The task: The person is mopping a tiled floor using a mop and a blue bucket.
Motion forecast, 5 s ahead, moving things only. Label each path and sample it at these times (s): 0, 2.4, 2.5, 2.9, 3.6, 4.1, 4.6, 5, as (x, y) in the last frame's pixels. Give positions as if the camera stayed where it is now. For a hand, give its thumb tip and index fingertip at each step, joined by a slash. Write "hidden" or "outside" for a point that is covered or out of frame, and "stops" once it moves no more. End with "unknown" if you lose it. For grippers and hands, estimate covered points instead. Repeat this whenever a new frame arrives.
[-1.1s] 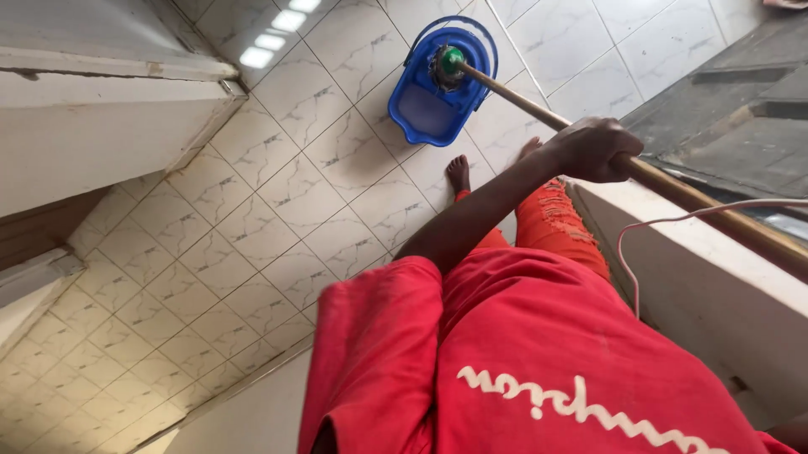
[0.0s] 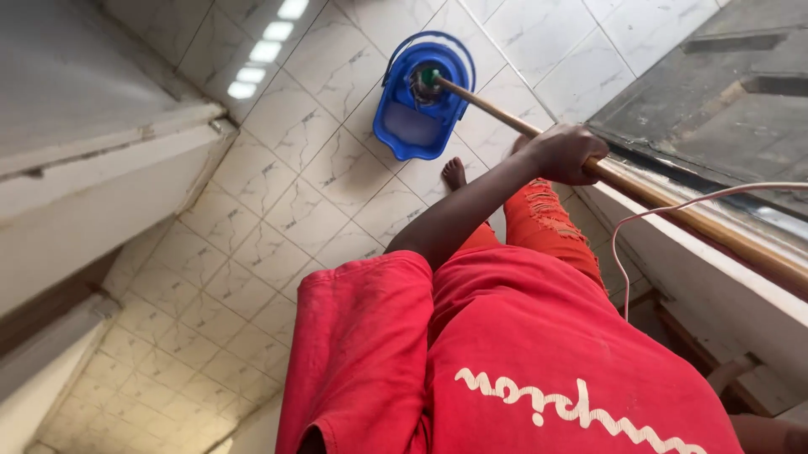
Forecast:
wooden-handled string mop: (515, 124) outside outside outside outside outside outside outside
left hand: (597, 176)/(586, 167) outside outside outside outside outside outside outside

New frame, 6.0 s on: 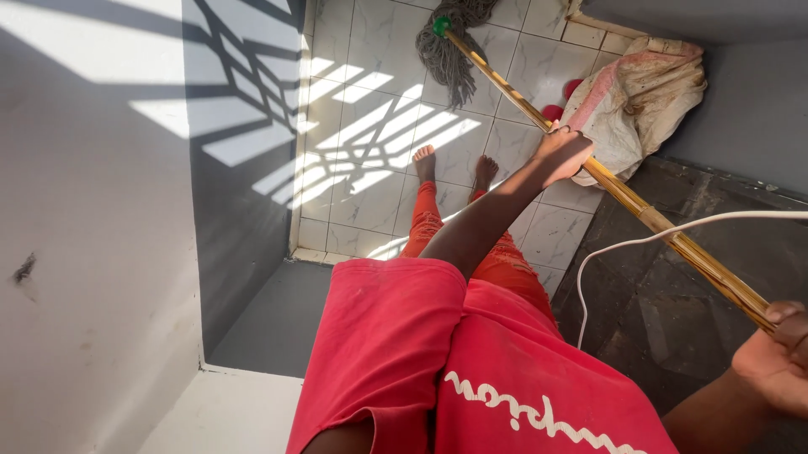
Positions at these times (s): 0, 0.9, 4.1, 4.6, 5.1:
wooden-handled string mop: (540, 121) (458, 186) (647, 153) (586, 162) (502, 152)
left hand: (573, 157)/(577, 157) (512, 186)/(502, 189) (673, 197)/(676, 198) (651, 207)/(656, 206) (554, 176)/(561, 174)
right hand: outside/(805, 369) (775, 281)/(757, 289) unknown

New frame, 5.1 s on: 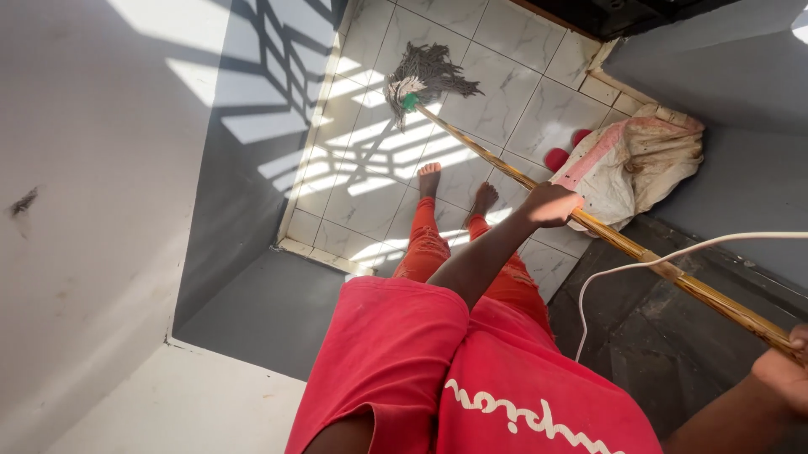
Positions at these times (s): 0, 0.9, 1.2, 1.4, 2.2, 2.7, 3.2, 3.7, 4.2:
wooden-handled string mop: (520, 178) (543, 196) (593, 204) (615, 200) (540, 113) (509, 127) (469, 136) (464, 164) (443, 224)
left hand: (565, 211)/(572, 211) (595, 221)/(601, 219) (629, 244)/(643, 244) (646, 246)/(662, 248) (579, 144)/(580, 150) (515, 112)/(521, 115) (476, 119)/(485, 116) (470, 154)/(474, 141) (442, 202)/(449, 196)
right hand: outside/(796, 357) outside outside outside (721, 359)/(699, 343) (643, 297)/(625, 285) (646, 273)/(620, 256) (678, 244)/(652, 242) (620, 255)/(609, 258)

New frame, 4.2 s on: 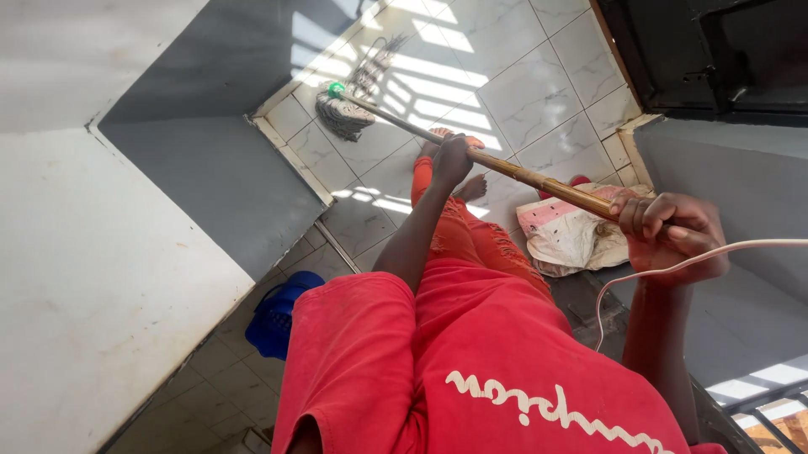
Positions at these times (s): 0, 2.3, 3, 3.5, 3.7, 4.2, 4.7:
wooden-handled string mop: (480, 158) (429, 213) (377, 258) (426, 287) (457, 293) (516, 318) (467, 322)
left hand: (470, 149)/(480, 146) (471, 248)/(476, 248) (395, 238)/(399, 241) (468, 302)/(471, 304) (497, 314)/(499, 316) (552, 361)/(552, 360) (500, 350)/(504, 348)
right hand: (679, 239)/(655, 242) (672, 420)/(654, 433) (500, 373)/(492, 373) outside outside unknown

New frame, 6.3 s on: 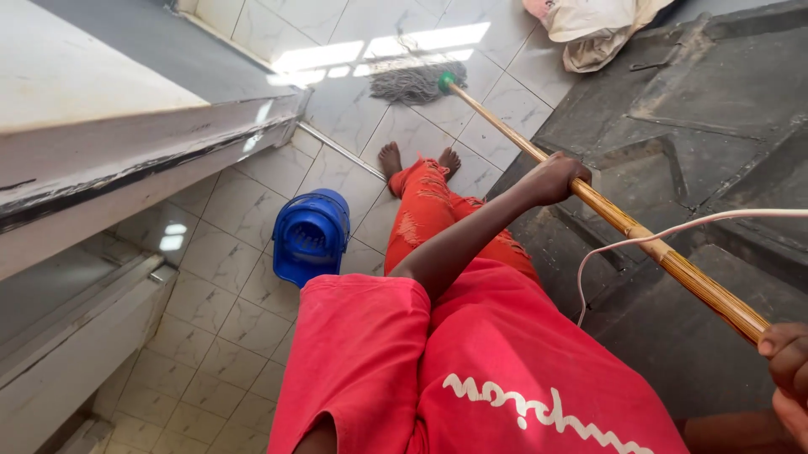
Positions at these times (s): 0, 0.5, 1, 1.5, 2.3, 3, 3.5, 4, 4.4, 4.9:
wooden-handled string mop: (530, 149) (541, 187) (450, 198) (397, 215) (518, 217) (518, 243) (483, 253) (433, 225) (392, 218) (449, 280)
left hand: (578, 182)/(579, 186) (590, 235)/(595, 236) (491, 235)/(498, 233) (432, 244)/(436, 226) (535, 254)/(538, 256) (536, 298)/(542, 295) (518, 300)/(525, 298) (467, 262)/(472, 265) (425, 244)/(428, 245) (472, 308)/(478, 303)

